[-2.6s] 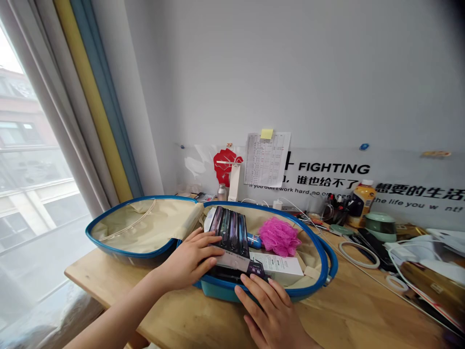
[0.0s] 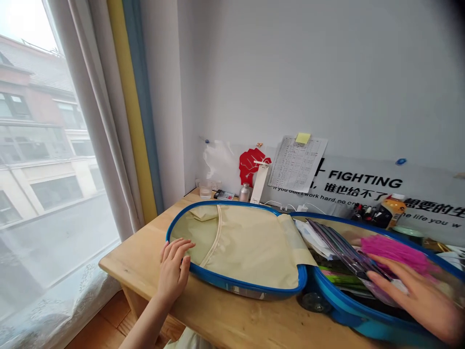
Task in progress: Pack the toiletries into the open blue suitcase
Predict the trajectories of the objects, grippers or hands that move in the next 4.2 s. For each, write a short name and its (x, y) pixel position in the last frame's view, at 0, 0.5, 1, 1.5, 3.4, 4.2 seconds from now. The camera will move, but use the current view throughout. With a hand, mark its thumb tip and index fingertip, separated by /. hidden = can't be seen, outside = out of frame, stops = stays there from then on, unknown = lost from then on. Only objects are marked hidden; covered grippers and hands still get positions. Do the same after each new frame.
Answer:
dark toothbrush multipack: (347, 254) (327, 242) (308, 210) (221, 233) (217, 230) (217, 230)
white wet wipes pack: (314, 238) (314, 238) (314, 238) (314, 238) hidden (194, 245)
left hand: (185, 254)/(193, 246) (186, 256)/(195, 252) (187, 256)/(196, 247) (186, 255)/(194, 241) (186, 253)/(195, 240) (186, 253)/(190, 234)
right hand: (370, 267)/(368, 259) (336, 253)/(336, 253) (323, 239)/(320, 227) (244, 251)/(230, 241) unknown

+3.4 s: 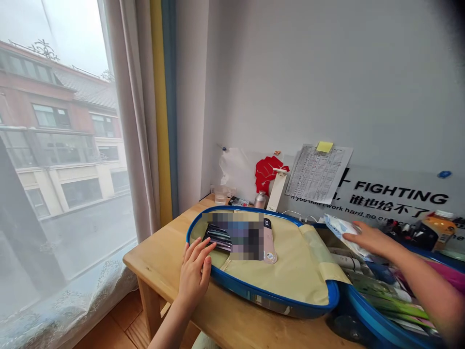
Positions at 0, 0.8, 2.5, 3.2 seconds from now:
white wet wipes pack: hidden (214, 249) (228, 254) (228, 254)
small blue bottle: (379, 270) (379, 270) (368, 234) (264, 260)

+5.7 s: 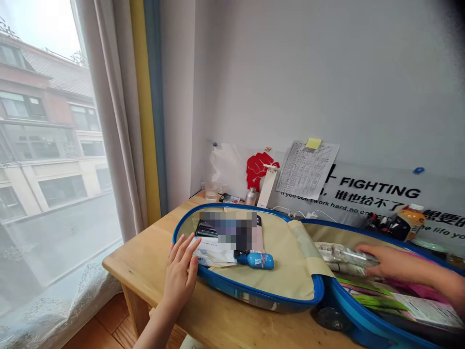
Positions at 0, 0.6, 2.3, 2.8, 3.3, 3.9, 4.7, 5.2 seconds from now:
clear bottle with white cap: (355, 257) (251, 242) (256, 257) stops
pale green-white bottle: hidden hidden (331, 258) (331, 258) (303, 248) (268, 236) (267, 246) (267, 246)
right hand: (361, 265)/(349, 252) (259, 250)/(251, 235) (341, 249)/(340, 249) unknown

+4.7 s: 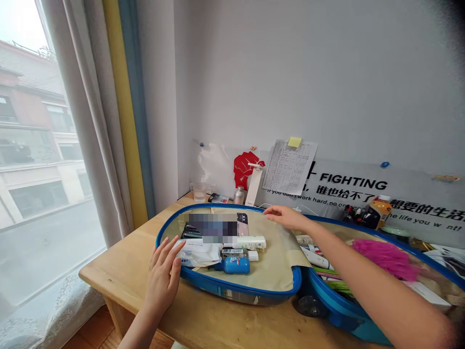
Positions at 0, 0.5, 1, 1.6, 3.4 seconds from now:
beige cosmetic tube: (304, 239) (304, 239) (304, 239) (271, 217) (250, 235)
right hand: (263, 217)/(263, 215) (301, 230)/(301, 228) (299, 236)/(304, 238) (276, 225)/(269, 211) unknown

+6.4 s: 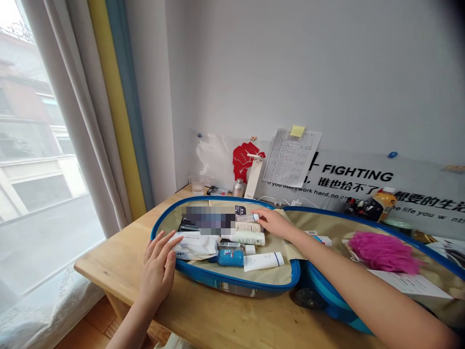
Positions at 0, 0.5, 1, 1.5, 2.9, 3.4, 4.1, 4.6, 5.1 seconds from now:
small white and orange toiletry: hidden hidden (302, 233) (302, 203) (249, 214) stops
red, white and blue toothpaste tube: (318, 238) (318, 238) (318, 238) (318, 238) (318, 238) (311, 240) (259, 193) (196, 224) (199, 227)
right hand: (252, 219)/(250, 214) (284, 207)/(285, 205) (296, 235)/(298, 233) (298, 209)/(302, 205) (302, 223)/(304, 219) (309, 233)/(311, 233) (272, 201)/(275, 194) (206, 223)/(208, 220) (278, 194)/(280, 195)

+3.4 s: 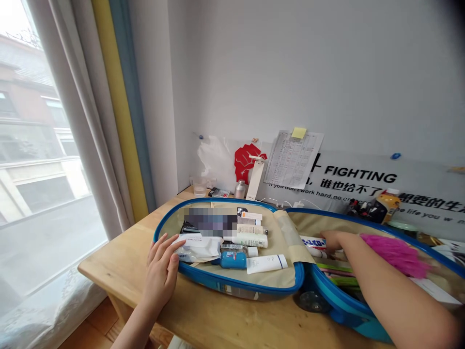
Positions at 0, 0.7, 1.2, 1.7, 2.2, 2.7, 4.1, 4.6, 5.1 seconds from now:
red, white and blue toothpaste tube: (315, 242) (262, 196) (199, 226) (202, 229) stops
small white tube with dark band: (317, 253) (317, 253) (317, 253) (317, 253) (310, 228) (305, 208) (259, 251) stops
right hand: (312, 236)/(314, 235) (275, 203)/(277, 196) (208, 225)/(210, 222) (281, 196)/(282, 197) (301, 250)/(304, 252) (301, 209)/(300, 209) (307, 232)/(310, 234) unknown

